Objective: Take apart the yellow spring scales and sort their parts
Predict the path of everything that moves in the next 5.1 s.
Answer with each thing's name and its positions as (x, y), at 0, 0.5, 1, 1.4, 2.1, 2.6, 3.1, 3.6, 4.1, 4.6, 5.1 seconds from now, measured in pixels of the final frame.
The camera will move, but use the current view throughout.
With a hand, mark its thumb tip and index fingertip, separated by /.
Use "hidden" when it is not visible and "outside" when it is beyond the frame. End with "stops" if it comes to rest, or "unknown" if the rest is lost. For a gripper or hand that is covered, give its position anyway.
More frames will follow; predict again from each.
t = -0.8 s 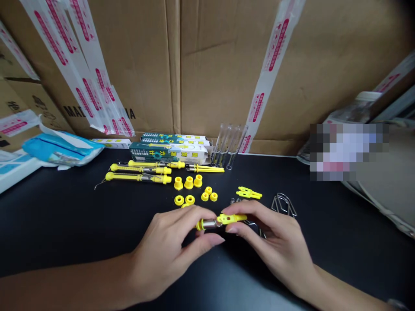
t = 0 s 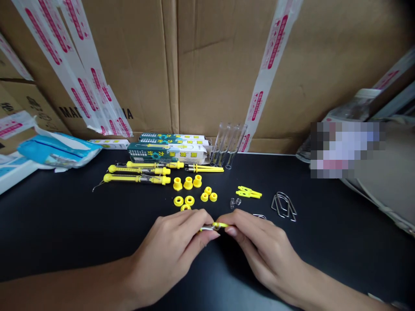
yellow inner rod with metal spring: (205, 228) (204, 230) (210, 231) (211, 232) (214, 233) (196, 228) (211, 227) (225, 166) (219, 173) (211, 173) (211, 171)
flat yellow connector piece: (220, 225) (225, 234) (229, 234) (229, 238) (261, 171) (246, 184) (249, 180) stops
left hand: (212, 229)/(212, 239) (215, 232)/(216, 240) (218, 232)/(215, 239) (220, 239)/(212, 247) (213, 239)/(223, 227) (213, 251)/(227, 242) (199, 238)/(207, 252) (159, 182)/(171, 181) (168, 189)/(176, 179) (152, 187)/(157, 177) (146, 182)/(154, 178)
right hand: (230, 229)/(217, 236) (228, 230)/(228, 252) (224, 233)/(226, 253) (229, 231)/(239, 261) (264, 173)/(253, 174) (250, 179)/(246, 182) (227, 220)/(214, 212) (242, 174)/(232, 172) (239, 170)/(232, 174) (237, 175)/(225, 174) (231, 182)/(219, 174)

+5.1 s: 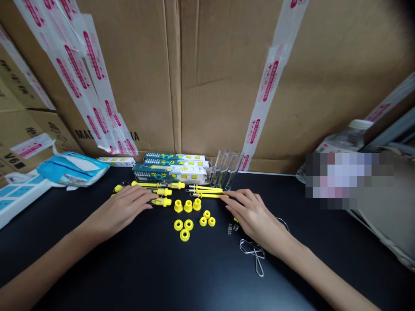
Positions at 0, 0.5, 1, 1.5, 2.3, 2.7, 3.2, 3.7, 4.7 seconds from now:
yellow spring scale with clear tube: (140, 200) (143, 189) (167, 258) (174, 251) (180, 252) (174, 242) (172, 244) (169, 244) (177, 249)
small yellow cap nut: (169, 202) (170, 190) (219, 270) (220, 260) (229, 250) (220, 244) (220, 242) (216, 241) (226, 246)
metal wire scale handle: hidden (159, 193) (190, 262) (192, 251) (201, 250) (193, 242) (193, 241) (192, 241) (202, 248)
left hand: (150, 206)/(158, 200) (149, 199)/(155, 187) (181, 260)/(194, 263) (185, 257)/(203, 251) (180, 257)/(185, 244) (173, 247)/(177, 235) (174, 251)/(176, 236) (175, 247)/(176, 234) (185, 256)/(183, 242)
right hand: (230, 207)/(219, 198) (241, 213)/(229, 204) (224, 272)/(227, 283) (222, 255)/(226, 275) (232, 251)/(230, 254) (224, 248)/(224, 251) (219, 248)/(228, 251) (222, 240)/(215, 239) (229, 247)/(225, 247)

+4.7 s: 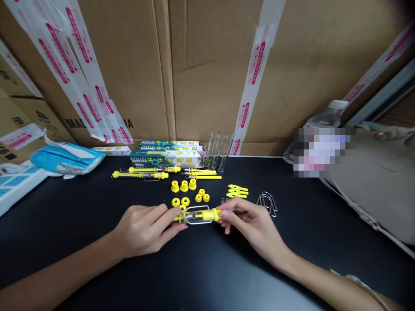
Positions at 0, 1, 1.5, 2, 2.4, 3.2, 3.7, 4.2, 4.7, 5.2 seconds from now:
left hand: (182, 222)/(180, 212) (173, 225)/(179, 216) (181, 218)/(182, 215) (184, 222)/(178, 219) (182, 221)/(178, 219) (185, 224)/(178, 217) stops
right hand: (220, 212)/(217, 214) (218, 218)/(219, 217) (218, 201)/(221, 207) (218, 209)/(218, 201) (217, 218)/(221, 210) (218, 216)/(215, 217) (223, 220)/(218, 216) (222, 227)/(220, 219) (223, 221)/(220, 213) (223, 219)/(217, 218)

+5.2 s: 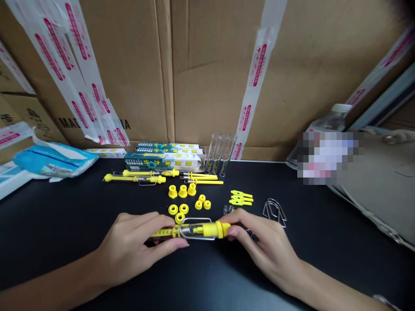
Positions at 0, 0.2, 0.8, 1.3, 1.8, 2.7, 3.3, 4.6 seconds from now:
yellow spring scale with clear tube: (173, 232) (172, 229) (173, 228) (173, 227) (173, 229) (177, 245) (176, 239) (175, 233)
small yellow cap nut: (226, 229) (224, 226) (225, 226) (224, 225) (225, 226) (215, 200) (207, 202) (207, 202)
metal wire scale handle: (196, 228) (194, 225) (194, 225) (194, 224) (194, 225) (200, 248) (199, 240) (196, 231)
left hand: (182, 236)/(173, 227) (180, 234)/(172, 227) (181, 233)/(172, 225) (181, 234)/(173, 226) (181, 233)/(172, 225) (184, 252)/(178, 238) (182, 244)/(175, 233) (182, 240)/(175, 227)
right hand: (228, 230)/(221, 229) (226, 229)/(222, 229) (220, 235)/(218, 221) (222, 230)/(222, 223) (224, 228)/(221, 223) (220, 204)/(213, 194) (220, 206)/(212, 196) (212, 241)/(210, 231)

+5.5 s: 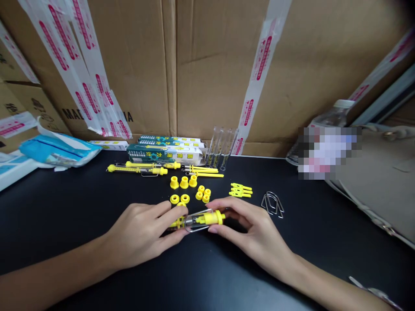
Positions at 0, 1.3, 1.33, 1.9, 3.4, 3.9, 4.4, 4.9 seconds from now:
yellow spring scale with clear tube: (179, 223) (177, 215) (178, 215) (183, 221) (173, 219) stops
metal wire scale handle: (197, 221) (200, 209) (202, 210) (220, 208) (207, 232) (202, 240) (202, 245) (205, 247)
left hand: (185, 225)/(185, 215) (187, 218)/(180, 217) (187, 217)/(180, 217) (192, 223)/(185, 220) (178, 227)/(196, 215) (177, 226)/(188, 232) (202, 254)/(190, 236) (193, 233)/(189, 236)
right hand: (211, 227)/(207, 209) (210, 211)/(208, 223) (209, 212)/(208, 223) (205, 220)/(225, 233) (215, 224)/(204, 220) (211, 236)/(199, 224) (215, 242)/(199, 224) (219, 241)/(199, 231)

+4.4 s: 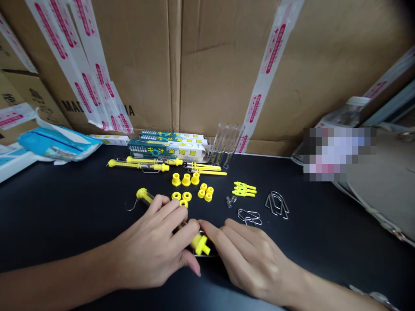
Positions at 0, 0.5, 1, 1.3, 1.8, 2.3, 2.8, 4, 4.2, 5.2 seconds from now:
yellow spring scale with clear tube: (172, 220) (173, 220) (167, 214) (166, 212) (155, 219) (155, 231) (151, 239) (147, 252) (144, 251) (147, 254)
metal wire scale handle: (205, 245) (208, 248) (204, 225) (202, 232) (204, 237) (203, 225) (203, 225) (204, 234) (203, 233) (208, 241)
left hand: (204, 255)/(192, 236) (195, 232)/(190, 236) (203, 239)/(195, 220) (207, 263)/(188, 228) (196, 241)/(199, 223) (189, 226)/(195, 214) (181, 234)/(194, 217) (180, 252)/(194, 230) (176, 250)/(191, 231) (182, 263)/(193, 238)
right hand: (218, 243)/(202, 224) (223, 242)/(201, 230) (208, 225)/(201, 235) (201, 232)/(207, 243) (202, 240)/(213, 249) (204, 230)/(209, 244) (202, 235)/(213, 250) (205, 248)/(220, 266) (208, 245)/(222, 265) (215, 255)/(231, 281)

